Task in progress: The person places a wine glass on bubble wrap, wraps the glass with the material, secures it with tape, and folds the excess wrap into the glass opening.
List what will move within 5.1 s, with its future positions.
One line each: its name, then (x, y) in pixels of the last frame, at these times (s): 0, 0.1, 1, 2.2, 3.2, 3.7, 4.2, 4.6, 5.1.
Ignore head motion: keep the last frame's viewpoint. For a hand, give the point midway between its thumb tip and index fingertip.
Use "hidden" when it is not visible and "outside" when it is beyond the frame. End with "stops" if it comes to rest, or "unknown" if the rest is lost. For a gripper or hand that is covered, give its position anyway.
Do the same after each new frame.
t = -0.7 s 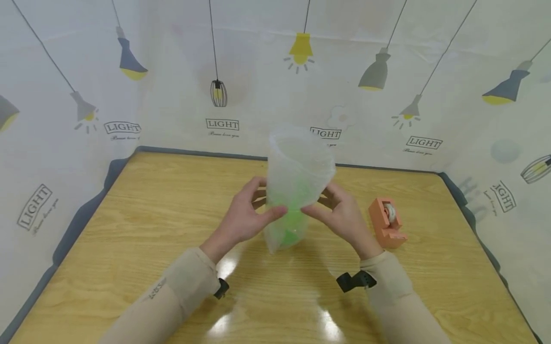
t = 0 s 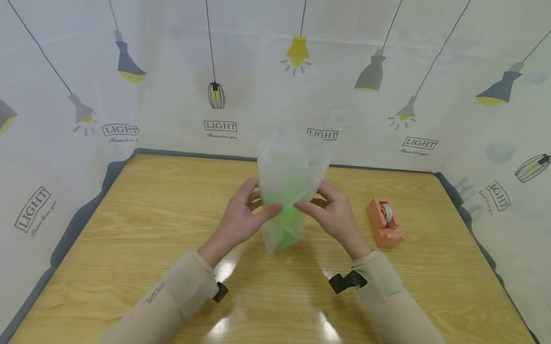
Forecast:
translucent bubble wrap: (288, 190) (288, 190) (287, 192) (290, 197) (285, 201) (284, 204) stops
left hand: (278, 191) (277, 190) (275, 189) (277, 197) (276, 203) (276, 205) (275, 205) (275, 195) (277, 200)
right hand: (298, 189) (297, 189) (295, 191) (293, 191) (299, 194) (295, 201) (294, 201) (293, 200) (296, 196)

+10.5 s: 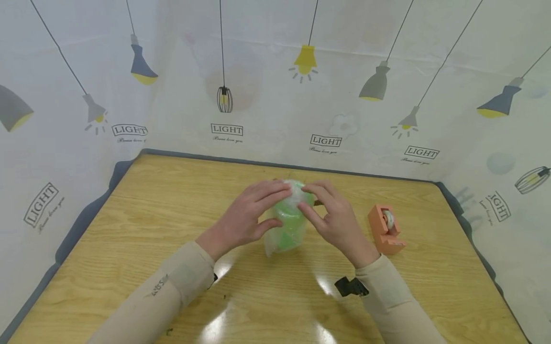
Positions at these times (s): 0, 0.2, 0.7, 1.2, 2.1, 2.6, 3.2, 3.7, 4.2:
left hand: (287, 207) (287, 208) (287, 210) (288, 214) (286, 217) (288, 214) (287, 211) (278, 202) (261, 195)
right hand: (299, 196) (299, 200) (297, 206) (296, 210) (287, 216) (288, 214) (295, 216) (301, 210) (316, 197)

